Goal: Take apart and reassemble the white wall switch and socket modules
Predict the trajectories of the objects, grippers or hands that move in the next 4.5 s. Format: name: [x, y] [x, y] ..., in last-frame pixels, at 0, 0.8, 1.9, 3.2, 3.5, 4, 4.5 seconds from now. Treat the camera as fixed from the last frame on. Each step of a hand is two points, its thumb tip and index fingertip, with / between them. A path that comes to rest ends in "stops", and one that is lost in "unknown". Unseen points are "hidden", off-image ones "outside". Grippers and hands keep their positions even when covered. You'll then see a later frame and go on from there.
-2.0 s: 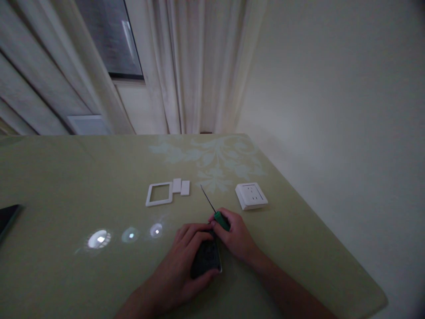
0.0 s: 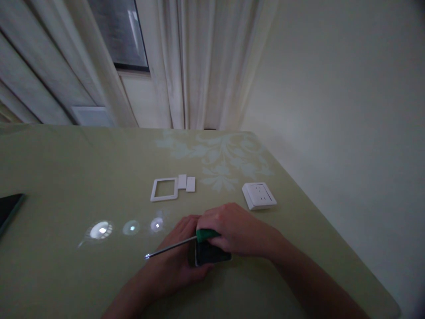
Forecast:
green-handled screwdriver: [201, 236] [198, 240] [196, 243] [241, 186] [241, 204] [224, 205] [216, 213]
switch module with dark inner plate: [211, 249] [212, 248] [210, 250] [214, 238] stops
left hand: [206, 261]/[212, 232] [210, 261]/[212, 228] [209, 260]/[211, 228] [209, 260]/[208, 223] [209, 258]/[209, 222] [208, 258]/[209, 220] [210, 256]/[209, 224]
right hand: [207, 240]/[205, 241] [206, 242]/[204, 244] [205, 243]/[203, 245] [239, 194]/[244, 167] [220, 208]/[231, 188] [206, 213]/[210, 189] [214, 220]/[196, 190]

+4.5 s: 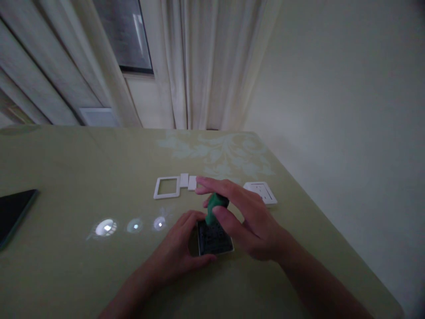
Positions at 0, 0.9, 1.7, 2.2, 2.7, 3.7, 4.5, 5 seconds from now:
green-handled screwdriver: [215, 208] [209, 219] [212, 221] stops
right hand: [213, 215]/[196, 186] [205, 233]/[189, 206] [207, 237]/[197, 211] [212, 234]/[193, 200] [207, 231]/[188, 209] [215, 228]/[191, 202] [216, 228]/[193, 194] [217, 230]/[196, 196]

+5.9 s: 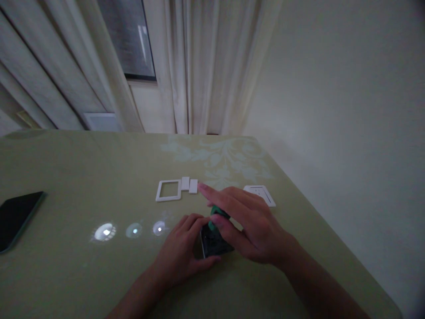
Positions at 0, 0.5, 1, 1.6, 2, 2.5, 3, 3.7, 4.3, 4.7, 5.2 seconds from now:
green-handled screwdriver: [217, 216] [214, 212] [226, 225] [219, 211] [216, 209] [216, 225] [221, 221] [214, 218] [213, 218] [215, 219] [214, 209]
right hand: [217, 220]/[200, 190] [214, 222]/[198, 185] [208, 226]/[206, 199] [220, 215]/[202, 187] [216, 217]/[200, 193] [206, 234]/[200, 214] [206, 226]/[204, 207] [212, 227]/[195, 193] [205, 229]/[192, 203] [213, 229]/[201, 213] [208, 226]/[200, 192]

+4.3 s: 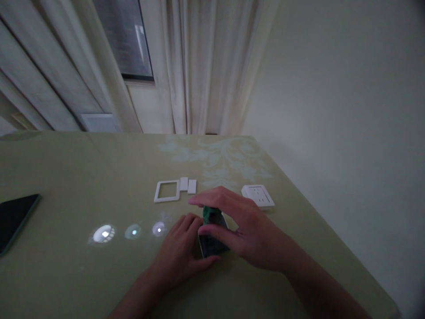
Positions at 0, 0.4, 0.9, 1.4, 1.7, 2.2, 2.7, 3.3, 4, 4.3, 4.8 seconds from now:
green-handled screwdriver: [211, 218] [213, 220] [212, 210] [212, 219] [216, 217] [240, 218] [237, 205] [233, 202] [233, 199] [232, 208] [228, 233]
switch module with dark inner plate: [213, 242] [215, 240] [215, 239] [215, 240] [214, 242] [213, 240] [207, 252] stops
left hand: [215, 254]/[209, 231] [214, 256]/[211, 224] [213, 254]/[208, 231] [211, 254]/[208, 230] [212, 254]/[209, 228] [211, 253]/[209, 225] [170, 206]/[168, 194] [170, 189]/[172, 183] [176, 181]/[177, 179] [188, 214]/[192, 214] [187, 227]/[192, 239]
right hand: [203, 230]/[190, 203] [211, 230]/[199, 214] [206, 226]/[198, 193] [208, 228]/[199, 209] [201, 233]/[209, 210] [237, 213]/[245, 201] [252, 197]/[253, 202] [249, 200]/[249, 206] [247, 196]/[247, 202] [233, 213]/[226, 199] [220, 284]/[211, 223]

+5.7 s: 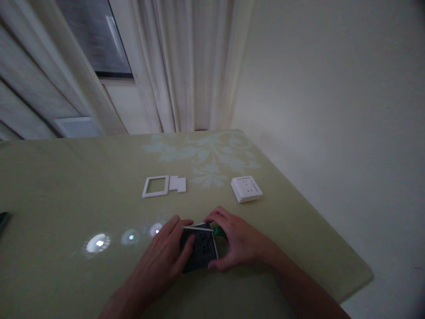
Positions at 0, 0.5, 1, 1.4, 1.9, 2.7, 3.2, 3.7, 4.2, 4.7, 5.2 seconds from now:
green-handled screwdriver: [214, 230] [214, 232] [213, 239] [210, 243] [218, 213] stops
switch module with dark inner plate: [200, 247] [198, 248] [196, 248] [193, 249] [190, 251] [196, 251] stops
left hand: [191, 238]/[194, 228] [198, 267]/[196, 231] [194, 269]/[195, 231] [196, 269]/[194, 232] [178, 227]/[191, 216] [197, 243]/[203, 247] [195, 246]/[206, 244] [199, 247]/[208, 245] [201, 248]/[210, 248] [202, 249]/[211, 250] [205, 254]/[211, 252]
right hand: [212, 271]/[203, 227] [210, 272]/[202, 229] [208, 275]/[199, 227] [206, 278]/[198, 229] [207, 222]/[206, 210] [208, 217]/[208, 210] stops

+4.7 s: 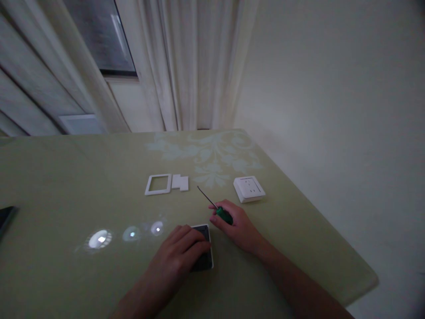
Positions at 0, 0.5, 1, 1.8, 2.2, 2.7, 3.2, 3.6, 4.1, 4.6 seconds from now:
green-handled screwdriver: [220, 212] [220, 212] [220, 211] [219, 209] [230, 199] [225, 207] [210, 202] [211, 203] [210, 202] [213, 210]
switch module with dark inner plate: [200, 250] [200, 249] [201, 249] [201, 249] [197, 244] [198, 240] stops
left hand: [204, 249]/[213, 250] [207, 254]/[213, 251] [209, 258]/[214, 248] [212, 265]/[211, 228] [197, 262]/[206, 224] [209, 257]/[206, 223] [207, 254]/[204, 221] stops
right hand: [210, 217]/[209, 209] [210, 217]/[209, 209] [210, 216]/[209, 209] [217, 213]/[209, 205] [229, 202]/[234, 187] [213, 184]/[221, 190] [196, 188]/[204, 194] [198, 187]/[206, 193] [197, 187]/[205, 193] [197, 200]/[204, 207]

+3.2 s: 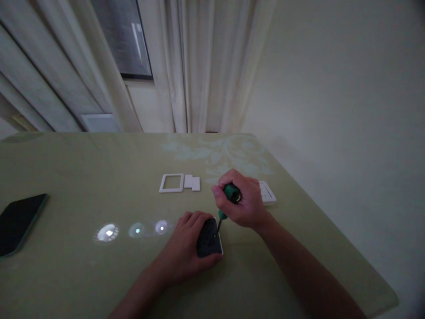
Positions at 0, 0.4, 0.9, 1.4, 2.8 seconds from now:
green-handled screwdriver: [227, 202] [229, 203] [227, 203] [231, 210] hidden
left hand: [217, 254]/[215, 222] [218, 254]/[215, 222] [218, 254]/[215, 221] [218, 254]/[216, 221] [215, 245]/[208, 210]
right hand: [214, 188]/[222, 194] [216, 187]/[224, 193] [215, 187]/[222, 193] [216, 199]/[222, 206] unknown

